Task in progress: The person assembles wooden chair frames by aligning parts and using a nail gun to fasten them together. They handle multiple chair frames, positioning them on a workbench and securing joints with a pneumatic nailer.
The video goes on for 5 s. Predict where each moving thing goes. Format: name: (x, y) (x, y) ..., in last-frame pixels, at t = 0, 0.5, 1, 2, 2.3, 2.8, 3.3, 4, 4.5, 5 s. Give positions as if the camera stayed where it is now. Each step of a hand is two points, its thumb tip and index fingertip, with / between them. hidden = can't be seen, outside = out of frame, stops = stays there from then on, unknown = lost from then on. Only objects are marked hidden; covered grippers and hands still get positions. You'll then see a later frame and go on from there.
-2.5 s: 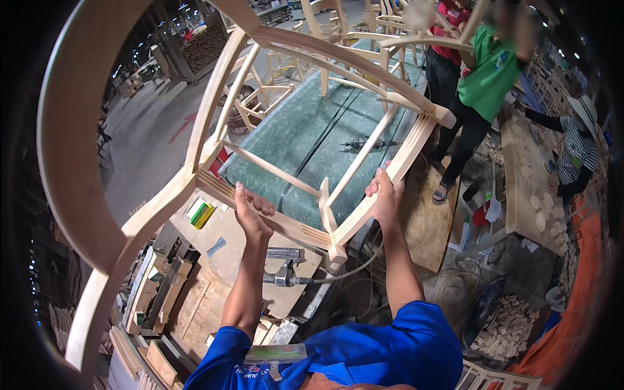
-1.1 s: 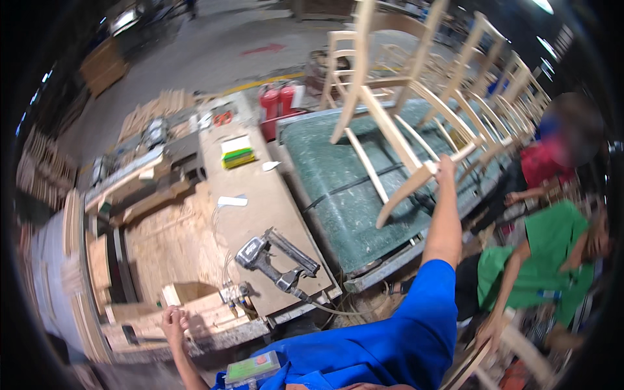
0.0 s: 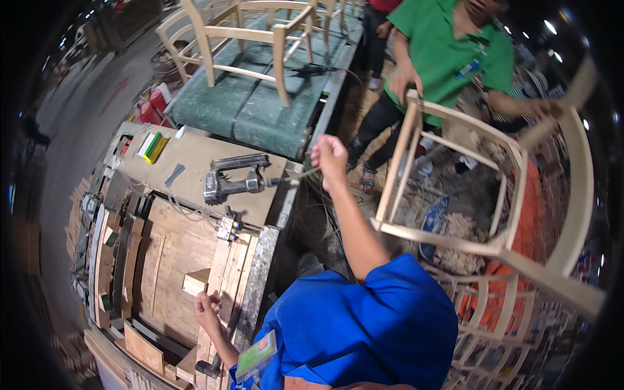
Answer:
wooden chair frame: (468, 180) (468, 180) (468, 180) (466, 223) (445, 184) (206, 318) hidden hidden hidden hidden
left hand: (202, 292)/(204, 290) (225, 283)/(229, 282) (244, 260)/(245, 260) (469, 166)/(459, 152) (496, 153)/(463, 122) unknown
right hand: (321, 138)/(317, 137) (330, 244)/(329, 242) (419, 255)/(414, 252) (453, 271)/(452, 275) (469, 244)/(463, 257) (393, 290)/(401, 275) outside outside outside outside

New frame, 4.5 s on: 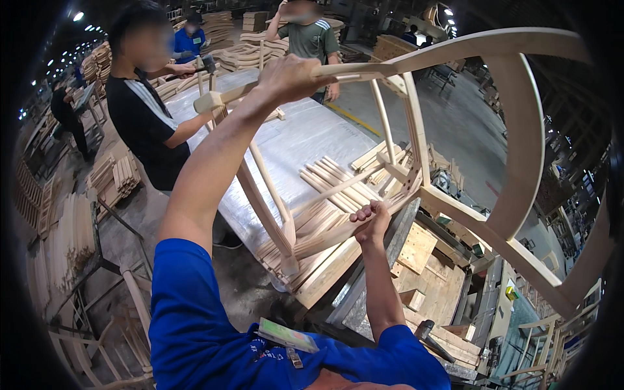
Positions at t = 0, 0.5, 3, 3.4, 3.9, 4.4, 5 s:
left hand: (338, 75)/(313, 75) (341, 71)/(328, 65) unknown

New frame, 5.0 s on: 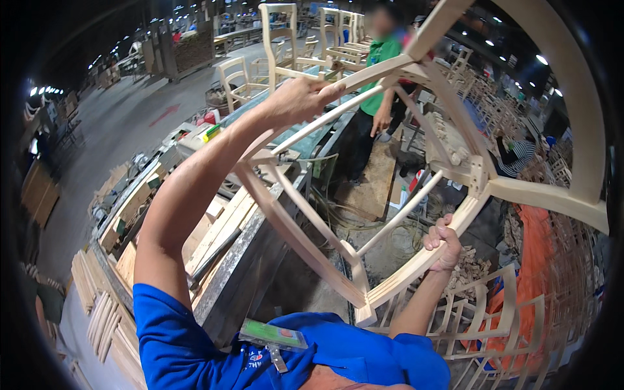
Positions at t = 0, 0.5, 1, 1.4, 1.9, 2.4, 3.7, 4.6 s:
wooden chair frame: (380, 175) (404, 177) (452, 169) (463, 174) (458, 171) (420, 171) (395, 156) (342, 143)
left hand: (345, 87)/(330, 99) (282, 87)/(287, 71) (424, 160)/(424, 133) (448, 191)/(450, 175) (369, 171)/(355, 157) (345, 173)/(340, 159) (306, 163)/(301, 153) (258, 170)/(249, 158)
right hand: (442, 227)/(448, 219) (458, 232)/(466, 226) (469, 234)/(477, 236) (469, 243)/(476, 245) (466, 237)/(476, 238) (444, 226)/(453, 230) (442, 221)/(452, 217) (417, 194)/(426, 186)

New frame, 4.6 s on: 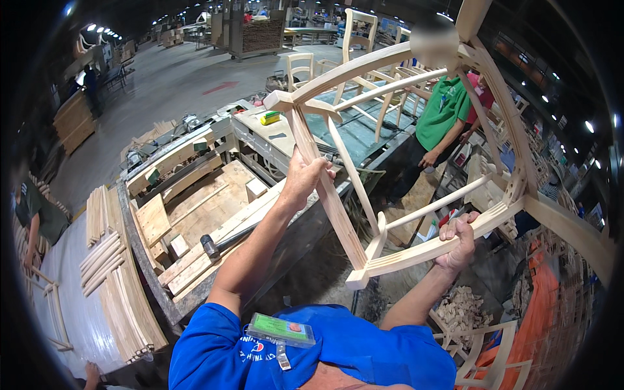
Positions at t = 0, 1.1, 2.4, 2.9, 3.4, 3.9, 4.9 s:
wooden chair frame: (409, 156) (401, 151) (400, 165) (409, 161) (401, 160) (381, 162) (357, 167)
left hand: (325, 159)/(317, 147) (313, 162)/(303, 149) (317, 172)/(307, 158) (313, 177)/(303, 163) (304, 184)/(294, 171) (287, 189)/(280, 182) (249, 112)/(254, 139)
right hand: (461, 220)/(470, 215) (455, 218)/(464, 215) (458, 226)/(467, 220) (453, 227)/(463, 223) (448, 225)/(459, 220) (444, 218)/(454, 210) (431, 185)/(436, 173)

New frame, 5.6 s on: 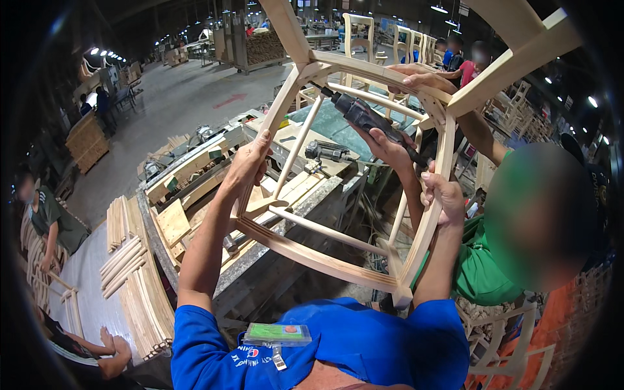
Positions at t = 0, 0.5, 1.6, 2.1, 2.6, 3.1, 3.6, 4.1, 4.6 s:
wooden chair frame: (346, 171) (345, 169) (346, 168) (342, 166) (347, 170) (343, 167) (344, 167) (343, 166) (359, 157)
left hand: (265, 131)/(269, 157) (262, 130)/(267, 153) (267, 117)/(277, 145) (268, 117)/(276, 146) (273, 112)/(278, 142) (272, 113)/(278, 143) (271, 113)/(278, 142) (269, 115)/(277, 146) (270, 113)/(280, 138)
right hand: (427, 175)/(429, 165) (423, 179)/(426, 172) (422, 183)/(426, 174) (420, 183)/(423, 173) (422, 185)/(424, 176) (422, 184)/(425, 177) (423, 183)/(426, 176) (421, 183)/(425, 175) (429, 187)/(431, 181)

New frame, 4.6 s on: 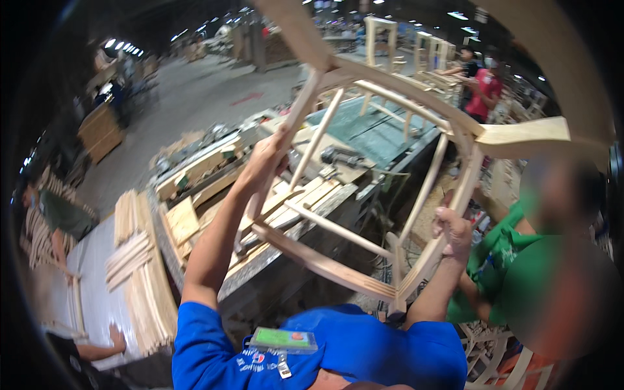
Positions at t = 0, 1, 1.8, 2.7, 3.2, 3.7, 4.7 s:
wooden chair frame: (366, 175) (330, 156) (215, 163) (79, 284) (68, 304) (66, 300) (62, 292)
left hand: (274, 126)/(284, 151) (172, 141)/(196, 159) (70, 226)/(89, 222) unknown
right hand: (436, 208)/(439, 201) (410, 160)/(417, 155) (295, 124)/(303, 112) (84, 196)/(83, 184) (71, 250)/(72, 242) (68, 256)/(67, 251) (65, 245)/(65, 241)

